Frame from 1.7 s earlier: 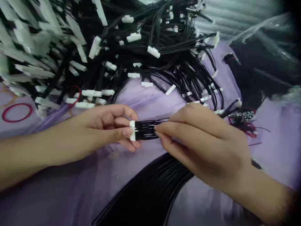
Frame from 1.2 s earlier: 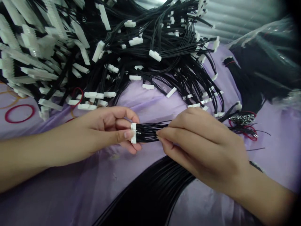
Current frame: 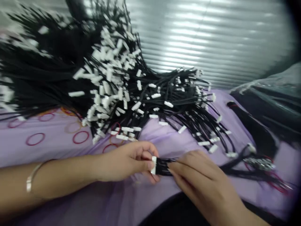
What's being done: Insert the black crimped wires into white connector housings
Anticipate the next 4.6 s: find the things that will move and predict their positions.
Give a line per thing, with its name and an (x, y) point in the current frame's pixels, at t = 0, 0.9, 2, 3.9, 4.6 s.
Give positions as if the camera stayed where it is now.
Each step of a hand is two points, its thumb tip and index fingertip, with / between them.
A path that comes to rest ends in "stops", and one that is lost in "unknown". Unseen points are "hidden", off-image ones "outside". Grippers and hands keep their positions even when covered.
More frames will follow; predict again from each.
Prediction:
black wire harness with white connectors: (165, 166) (169, 165) (180, 168) outside hidden
left hand: (165, 164)/(161, 161) (163, 166)/(161, 163) (163, 167)/(160, 163) (184, 173)/(185, 151) (238, 211)/(213, 197)
right hand: (177, 170)/(171, 173) (176, 175)/(169, 166) (169, 166)/(168, 171) (292, 161)/(282, 176) unknown

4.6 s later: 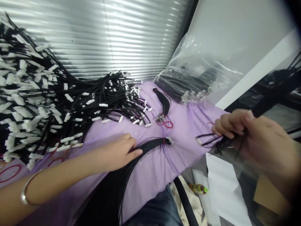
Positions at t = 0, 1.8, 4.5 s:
long bundle of black crimped wires with red band: (120, 173) (136, 153) (147, 159)
left hand: (140, 149)/(136, 151) (162, 132)/(161, 125) outside
right hand: (237, 111)/(243, 132) (170, 136)/(166, 129) unknown

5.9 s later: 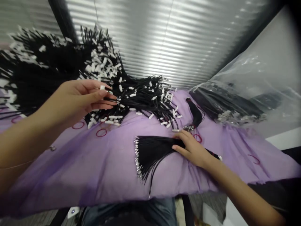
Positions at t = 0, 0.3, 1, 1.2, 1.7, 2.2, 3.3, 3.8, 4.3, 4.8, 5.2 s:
long bundle of black crimped wires with red band: (167, 146) (171, 154) (166, 159) stops
partly wired black harness with white connectors: (125, 100) (122, 113) (174, 114) (186, 113) (156, 131) (159, 134) (161, 138) (144, 143) stops
single black crimped wire: hidden (161, 141) (161, 141) (161, 141) (150, 141) (151, 153) (150, 153) (145, 151) (144, 152) (144, 152) (142, 154)
left hand: (106, 94)/(108, 93) (101, 116)/(104, 109) (163, 114)/(164, 111) (161, 115)/(162, 112) (142, 131)/(142, 131) (142, 131)/(143, 131) (141, 143)/(140, 146) (138, 147)/(140, 148) (138, 146)/(139, 149) (138, 146)/(139, 150) (141, 145)/(140, 148)
right hand: (172, 147)/(173, 140) (176, 161)/(175, 148) (168, 121)/(174, 115) (191, 107)/(189, 105) (154, 145)/(151, 140) (151, 152)/(151, 153) (152, 149)/(149, 152) (148, 148)/(146, 152) (148, 150)/(146, 153) (147, 149)/(147, 155) (146, 149)/(145, 153)

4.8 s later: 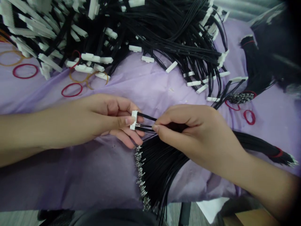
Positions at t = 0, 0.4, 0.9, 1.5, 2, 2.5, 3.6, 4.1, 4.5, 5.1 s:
partly wired black harness with white connectors: (153, 119) (153, 118) (152, 111) (151, 113) (152, 114) (150, 116) (167, 104) (153, 110) (152, 109) (150, 110)
single black crimped wire: hidden hidden hidden hidden hidden hidden (152, 124) (150, 121) (149, 119) (149, 116)
left hand: (141, 122)/(142, 130) (146, 121)/(145, 126) (147, 118)/(139, 122) (143, 121)/(142, 122) (142, 122)/(141, 124) (141, 123)/(141, 123) (143, 114)/(136, 115) (140, 119)/(138, 122) (138, 118)/(138, 118) (141, 119)/(140, 119)
right hand: (158, 128)/(157, 140) (156, 129)/(154, 137) (156, 122)/(152, 130) (156, 122)/(154, 130) (157, 122)/(157, 131) (151, 126)/(148, 134) (159, 125)/(155, 128) (160, 121)/(157, 125) (158, 122)/(156, 125) (158, 120)/(156, 122)

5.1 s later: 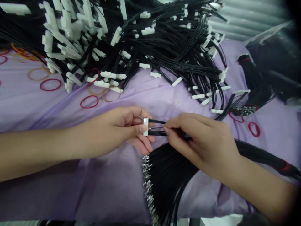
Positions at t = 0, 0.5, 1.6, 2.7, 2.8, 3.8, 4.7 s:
partly wired black harness with white connectors: (161, 122) (157, 124) (176, 122) (167, 124) stops
single black crimped wire: (160, 127) (155, 131) hidden hidden hidden hidden hidden
single black crimped wire: hidden hidden (161, 150) (161, 131) (161, 131) (161, 134) (160, 135)
left hand: (152, 130)/(152, 130) (155, 131)/(155, 133) (154, 115)/(156, 123) (154, 134)/(155, 137) stops
right hand: (169, 131)/(166, 133) (159, 135)/(158, 136) (166, 149)/(163, 151) (168, 134)/(170, 139) (168, 132)/(170, 138) (169, 133)/(172, 139) (167, 137)/(169, 143)

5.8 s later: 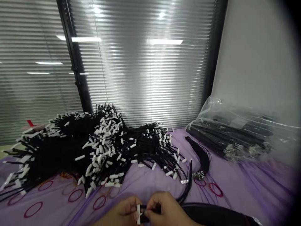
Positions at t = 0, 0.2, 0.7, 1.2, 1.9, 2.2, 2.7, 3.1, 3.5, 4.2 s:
single black crimped wire: (147, 216) (146, 216) (147, 209) (148, 212) (150, 217) (150, 217) (148, 215) (149, 217) stops
right hand: (150, 218)/(147, 219) (151, 217)/(149, 220) (150, 214)/(153, 220) (150, 218)/(152, 221) (152, 217)/(155, 223) (151, 218)/(154, 225) stops

